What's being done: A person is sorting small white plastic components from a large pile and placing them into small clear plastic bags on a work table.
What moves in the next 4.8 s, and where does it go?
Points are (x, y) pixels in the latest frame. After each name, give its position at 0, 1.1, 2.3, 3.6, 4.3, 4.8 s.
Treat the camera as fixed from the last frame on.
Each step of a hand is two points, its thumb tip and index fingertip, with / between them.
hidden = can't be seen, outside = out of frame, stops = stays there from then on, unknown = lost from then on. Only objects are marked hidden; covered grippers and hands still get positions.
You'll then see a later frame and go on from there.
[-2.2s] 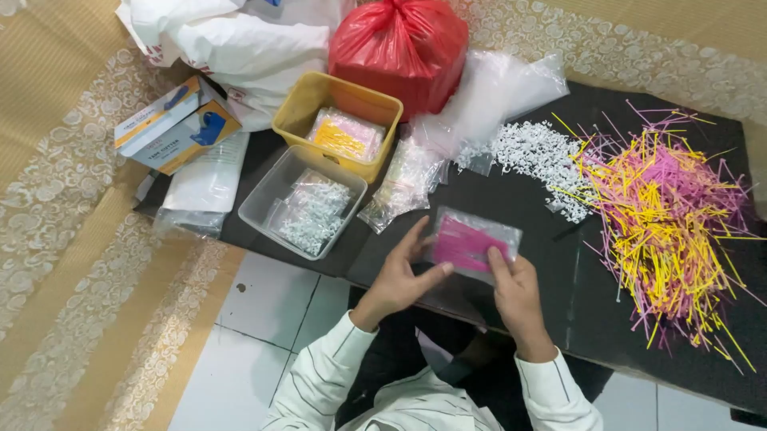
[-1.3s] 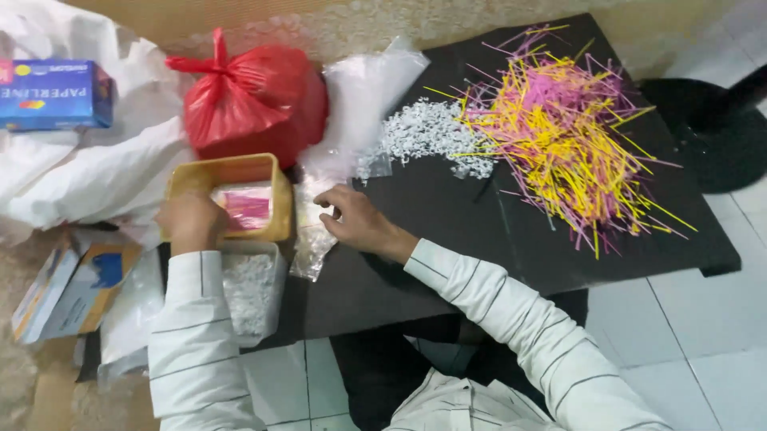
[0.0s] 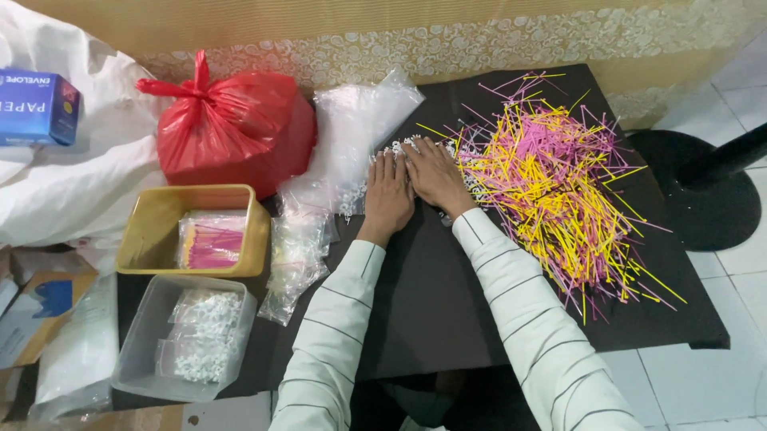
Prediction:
large pile of white plastic clips: (425, 165) (425, 188) (435, 195) (414, 193) (423, 199) (421, 198)
left hand: (411, 183)/(402, 156) (357, 224)/(342, 191) (331, 197)/(327, 197) (403, 215)/(387, 186) (430, 224)/(409, 189) (431, 234)/(425, 203)
right hand: (407, 162)/(402, 146) (369, 180)/(368, 170) (346, 208)/(349, 201) (420, 209)/(418, 185) (453, 194)/(445, 179) (447, 217)/(444, 206)

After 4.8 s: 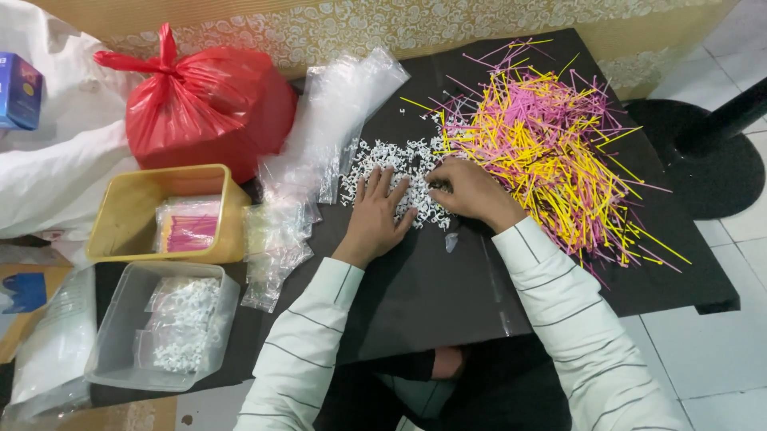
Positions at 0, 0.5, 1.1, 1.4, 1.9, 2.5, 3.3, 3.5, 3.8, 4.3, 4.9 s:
left hand: (416, 212)/(409, 181) (411, 203)/(397, 173) (420, 214)/(399, 171) (375, 178)/(375, 160) (380, 187)/(383, 179) (372, 235)/(378, 222) (396, 242)/(396, 228) (390, 228)/(390, 224) (390, 225)/(394, 217) (391, 239)/(406, 221) (396, 251)/(413, 235)
right hand: (431, 193)/(428, 181) (437, 185)/(434, 176) (414, 204)/(408, 193) (430, 195)/(436, 194) (456, 225)/(455, 226) (404, 233)/(400, 229) (426, 229)/(424, 223) (428, 231)/(424, 227) (423, 225)/(418, 222) (441, 219)/(438, 217) (439, 229)/(439, 228)

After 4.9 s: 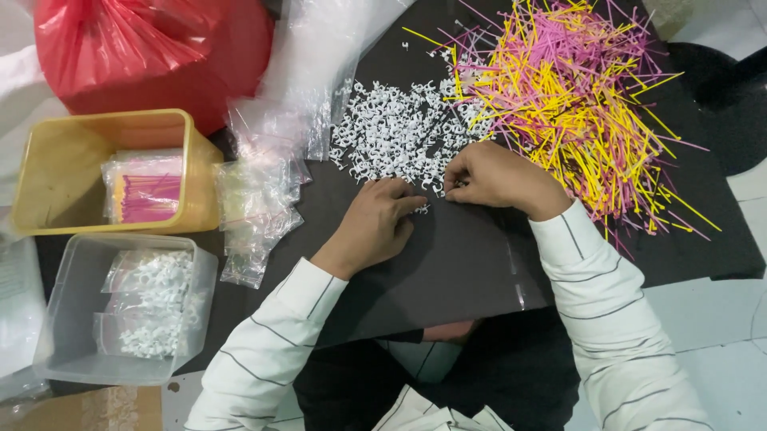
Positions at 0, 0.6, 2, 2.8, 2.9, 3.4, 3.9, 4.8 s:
left hand: (402, 221)/(423, 202) (398, 213)/(417, 195) (378, 206)/(385, 195) (355, 195)/(365, 191) (356, 198)/(367, 192) (363, 205)/(369, 195) (355, 192)/(363, 182) (384, 208)/(390, 199)
right hand: (452, 195)/(451, 193) (443, 205)/(438, 205) (407, 197)/(397, 191) (416, 193)/(399, 188) (416, 196)/(401, 192) (415, 201)/(409, 198) (414, 208)/(408, 200) (432, 200)/(425, 189)

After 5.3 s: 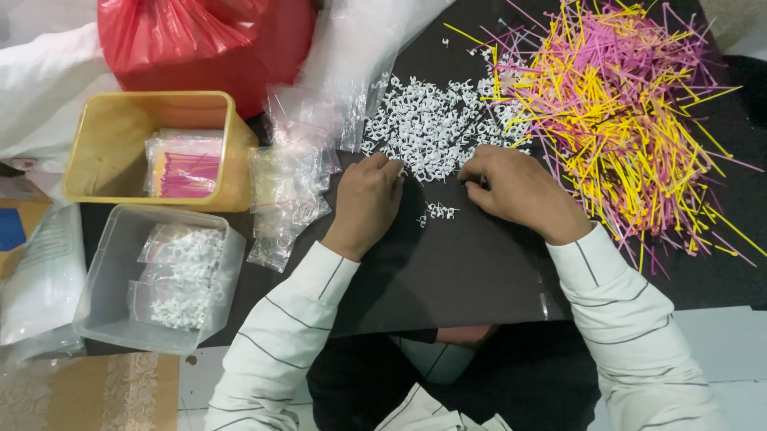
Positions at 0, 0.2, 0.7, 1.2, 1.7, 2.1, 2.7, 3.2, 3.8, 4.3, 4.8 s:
left hand: (394, 182)/(397, 172) (421, 189)/(426, 164) (421, 180)/(429, 173) (412, 164)/(429, 152) (421, 168)/(432, 164) (415, 161)/(418, 161) (424, 183)/(431, 189) (438, 167)/(439, 157) (417, 150)/(430, 147) (422, 159)/(435, 158) (425, 164)/(442, 169)
right hand: (471, 186)/(462, 178) (452, 178)/(447, 160) (443, 180)/(440, 168) (447, 175)/(442, 162) (451, 181)/(448, 169) (455, 181)/(449, 174) (448, 192)/(444, 187) (459, 167)/(453, 158) (453, 160)/(448, 149) (457, 166)/(451, 160) (465, 165)/(457, 159)

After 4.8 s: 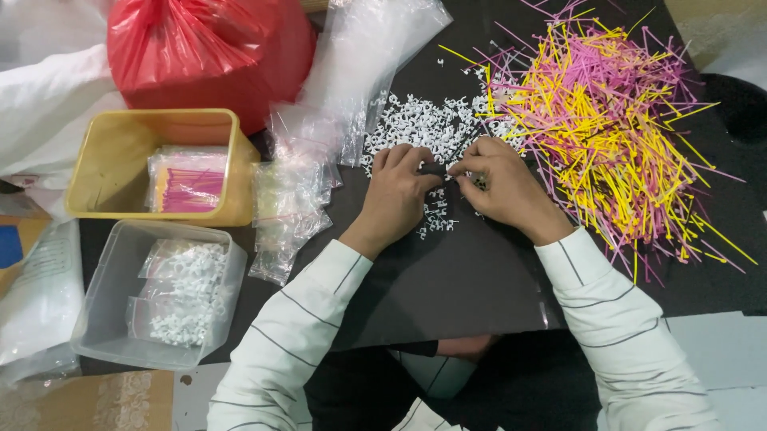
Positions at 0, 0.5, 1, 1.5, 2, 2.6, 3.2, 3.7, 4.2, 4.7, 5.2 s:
left hand: (421, 179)/(438, 184) (415, 184)/(430, 187) (425, 239)/(424, 196) (426, 242)/(425, 197) (425, 241)/(425, 196) (424, 237)/(426, 189) (419, 233)/(426, 199) (437, 240)/(430, 195) (459, 234)/(457, 206) (453, 234)/(454, 228) (465, 232)/(467, 208)
right hand: (460, 180)/(452, 174) (459, 187)/(451, 184) (484, 185)/(475, 178) (467, 188)/(467, 180) (456, 198)/(452, 194) (453, 200)/(442, 195) (452, 219)/(443, 206) (479, 205)/(471, 188) (483, 209)/(474, 207) (495, 209)/(488, 206) (486, 196)/(480, 192)

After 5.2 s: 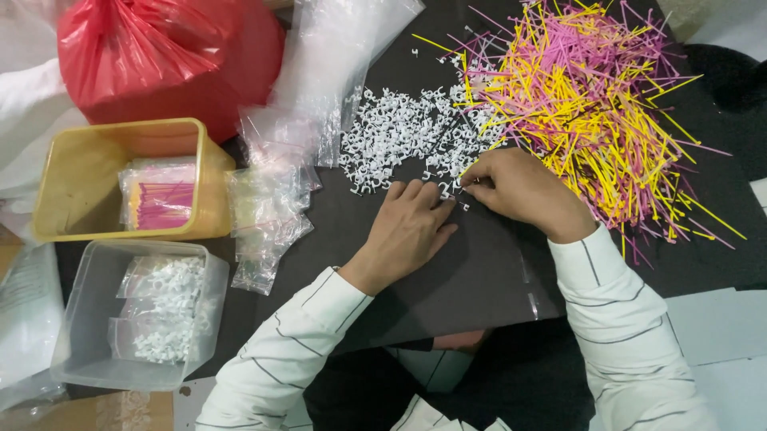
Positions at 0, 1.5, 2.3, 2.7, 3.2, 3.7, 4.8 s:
left hand: (451, 228)/(451, 204) (384, 214)/(398, 202) (374, 222)/(376, 200) (344, 198)/(350, 190) (361, 195)/(359, 192) (363, 195)/(367, 190) (367, 203)/(375, 198)
right hand: (471, 189)/(464, 185) (461, 220)/(455, 212) (452, 202)/(435, 186) (439, 200)/(427, 188) (435, 200)/(426, 190) stops

